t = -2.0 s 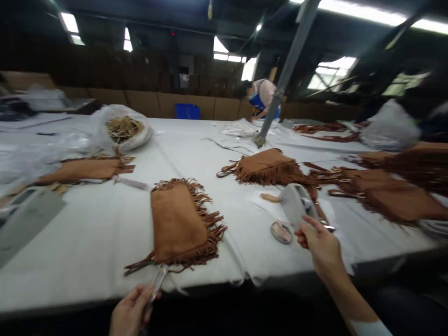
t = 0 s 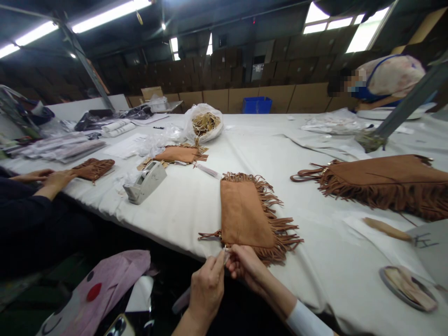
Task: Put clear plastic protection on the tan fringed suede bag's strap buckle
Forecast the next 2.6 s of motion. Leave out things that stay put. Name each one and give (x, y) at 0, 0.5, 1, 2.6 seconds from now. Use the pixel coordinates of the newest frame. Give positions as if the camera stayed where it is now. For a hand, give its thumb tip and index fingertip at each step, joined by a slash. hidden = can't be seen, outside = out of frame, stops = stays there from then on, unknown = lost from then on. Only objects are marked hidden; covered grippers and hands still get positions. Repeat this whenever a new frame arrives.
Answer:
strap in long clear plastic sleeve: (199, 282) (209, 283) (206, 292) (211, 295)
left hand: (219, 264)/(225, 249) (215, 284)/(219, 264) (177, 270)/(186, 270) (225, 257)/(225, 271)

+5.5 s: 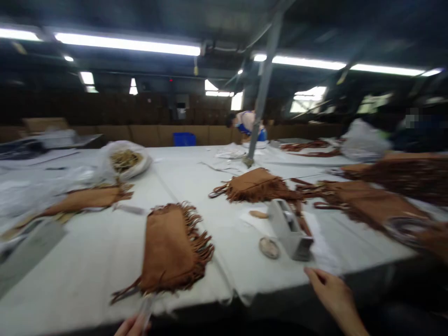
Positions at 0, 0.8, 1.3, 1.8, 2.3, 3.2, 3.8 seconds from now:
strap in long clear plastic sleeve: (142, 317) outside (144, 314) (146, 310) outside outside outside
left hand: (142, 292)/(143, 303) (139, 304)/(148, 305) unknown
right hand: (306, 270)/(305, 277) (141, 296)/(149, 310) (142, 291)/(153, 301) (145, 288)/(157, 295) (152, 293)/(160, 303) (144, 302)/(161, 308) (150, 300)/(152, 321)

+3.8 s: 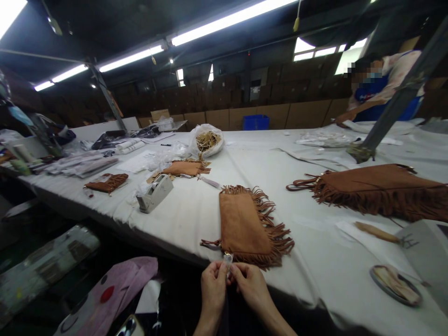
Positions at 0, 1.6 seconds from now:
strap in long clear plastic sleeve: (225, 294) (229, 315)
left hand: (227, 260)/(229, 267) (195, 272)/(194, 259)
right hand: (231, 262)/(231, 279) (259, 253)/(253, 258)

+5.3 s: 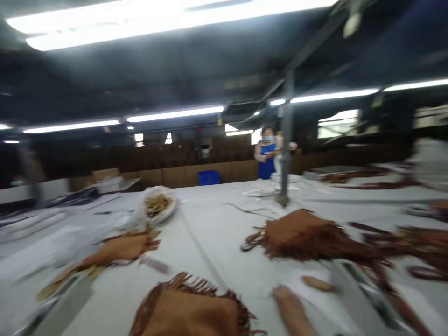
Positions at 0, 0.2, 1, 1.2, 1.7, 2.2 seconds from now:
small clear plastic piece: hidden hidden (259, 321) (250, 317) (235, 309) (231, 308)

